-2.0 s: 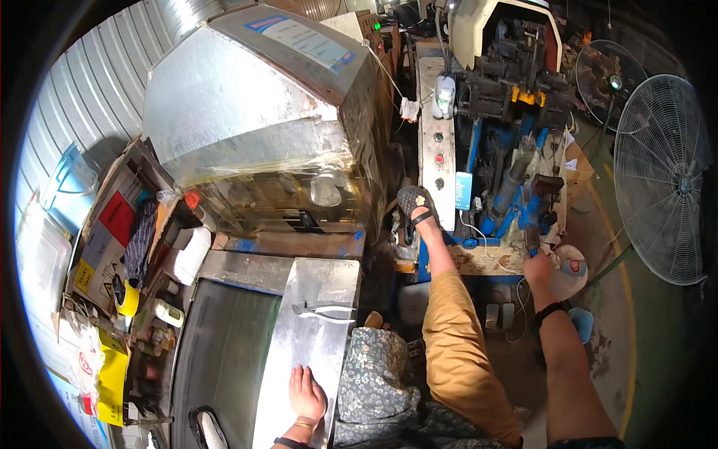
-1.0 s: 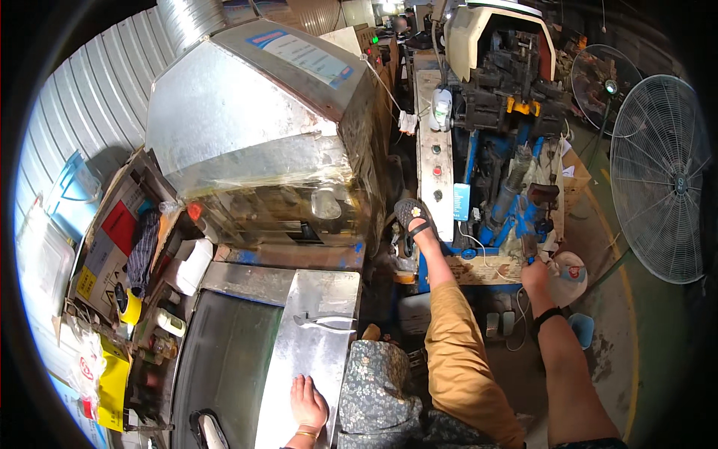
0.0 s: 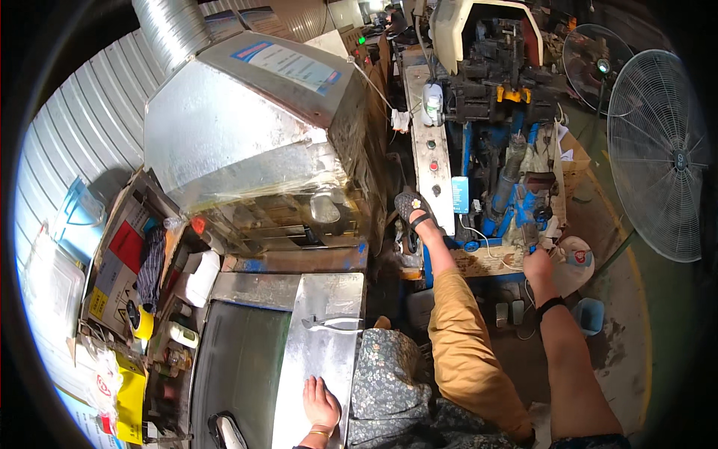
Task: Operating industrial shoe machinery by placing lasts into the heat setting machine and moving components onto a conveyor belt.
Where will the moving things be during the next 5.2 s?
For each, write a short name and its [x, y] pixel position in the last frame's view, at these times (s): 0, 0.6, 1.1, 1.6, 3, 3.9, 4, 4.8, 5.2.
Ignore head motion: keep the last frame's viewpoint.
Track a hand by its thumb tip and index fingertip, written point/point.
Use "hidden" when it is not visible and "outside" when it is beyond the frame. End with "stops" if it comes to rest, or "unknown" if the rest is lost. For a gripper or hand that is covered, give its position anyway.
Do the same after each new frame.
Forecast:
black boot on last with white insole: [228, 432] [228, 432] [228, 432] [228, 432] [228, 432] [231, 415] [232, 414] [386, 402] [380, 431]
left hand: [327, 393]/[320, 381] [326, 390]/[320, 379] [328, 390]/[321, 378] [328, 393]/[320, 379] [331, 394]/[325, 380] [253, 416]/[257, 419] [253, 417]/[257, 419] [393, 442]/[368, 411] [401, 393]/[373, 357]
right hand: [530, 251]/[537, 250] [529, 249]/[535, 249] [530, 249]/[538, 246] [529, 249]/[537, 245] [531, 253]/[534, 248] [526, 258]/[536, 249] [526, 256]/[537, 247] [407, 350]/[406, 308] [385, 385]/[375, 366]

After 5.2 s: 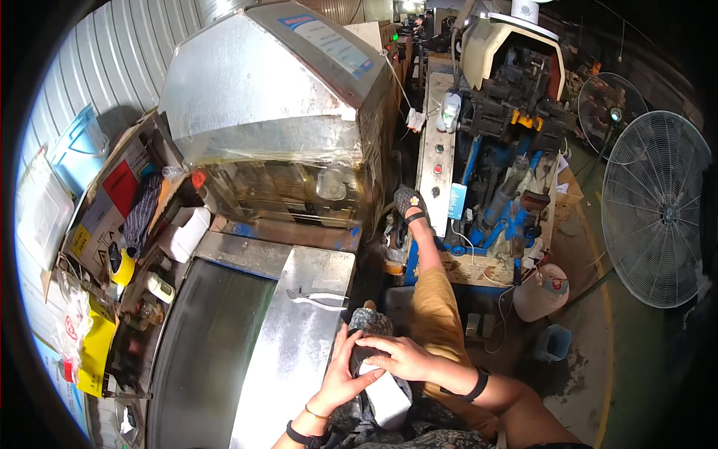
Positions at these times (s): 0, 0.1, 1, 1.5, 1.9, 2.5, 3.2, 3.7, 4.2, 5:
black boot on last with white insole: [384, 393] [385, 393] [368, 386] [369, 374] [352, 375] [359, 362] [370, 363] [371, 367] [375, 366] [405, 370]
left hand: [381, 374]/[358, 335] [383, 378]/[364, 341] [362, 359]/[346, 339] [342, 349]/[342, 344] [341, 365]/[329, 350] [335, 313]/[352, 309] [369, 330]/[363, 314] [372, 333]/[365, 309] [373, 334]/[365, 308] [380, 369]/[384, 347]
right hand: [369, 363]/[360, 343] [373, 369]/[364, 346] [384, 366]/[385, 367] [382, 360]/[383, 349] [363, 370]/[375, 349] [375, 359]/[381, 340] [376, 319]/[364, 314] [380, 332]/[371, 314] [379, 324]/[376, 310] [425, 345]/[421, 342]

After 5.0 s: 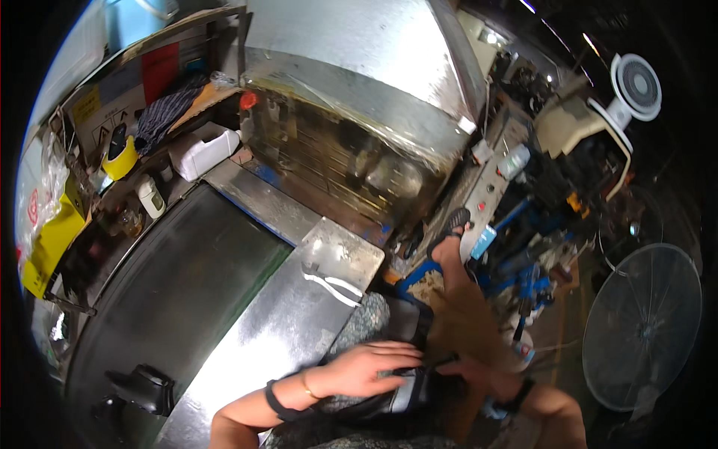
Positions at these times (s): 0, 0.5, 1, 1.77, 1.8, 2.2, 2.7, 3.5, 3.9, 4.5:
black boot on last with white insole: [408, 387] [371, 217] [363, 199] stops
black boot on last with white insole: [144, 388] [144, 388] [145, 393] [244, 341] [264, 349] [393, 402] [394, 375] [382, 368] [379, 379] [385, 387]
metal lasting pliers: [330, 284] [330, 284] [330, 284] [330, 284] [330, 284] [330, 284] [330, 284] [337, 282] [398, 348] [396, 364]
left hand: [404, 384]/[417, 363] [216, 365]/[210, 349] [132, 392]/[134, 382] [236, 358]/[237, 344] [252, 372]/[251, 352] [385, 363]/[371, 322] [378, 337]/[375, 320] [351, 329]/[355, 317] [344, 319]/[345, 316] [361, 311]/[347, 321]
right hand: [439, 369]/[429, 364] [379, 221]/[388, 213] [358, 332]/[353, 328] [375, 347]/[370, 331] [368, 338]/[364, 317] [386, 328]/[377, 325] [383, 324]/[387, 322] [348, 298]/[349, 292] [401, 359]/[394, 362] [395, 379]/[389, 379]

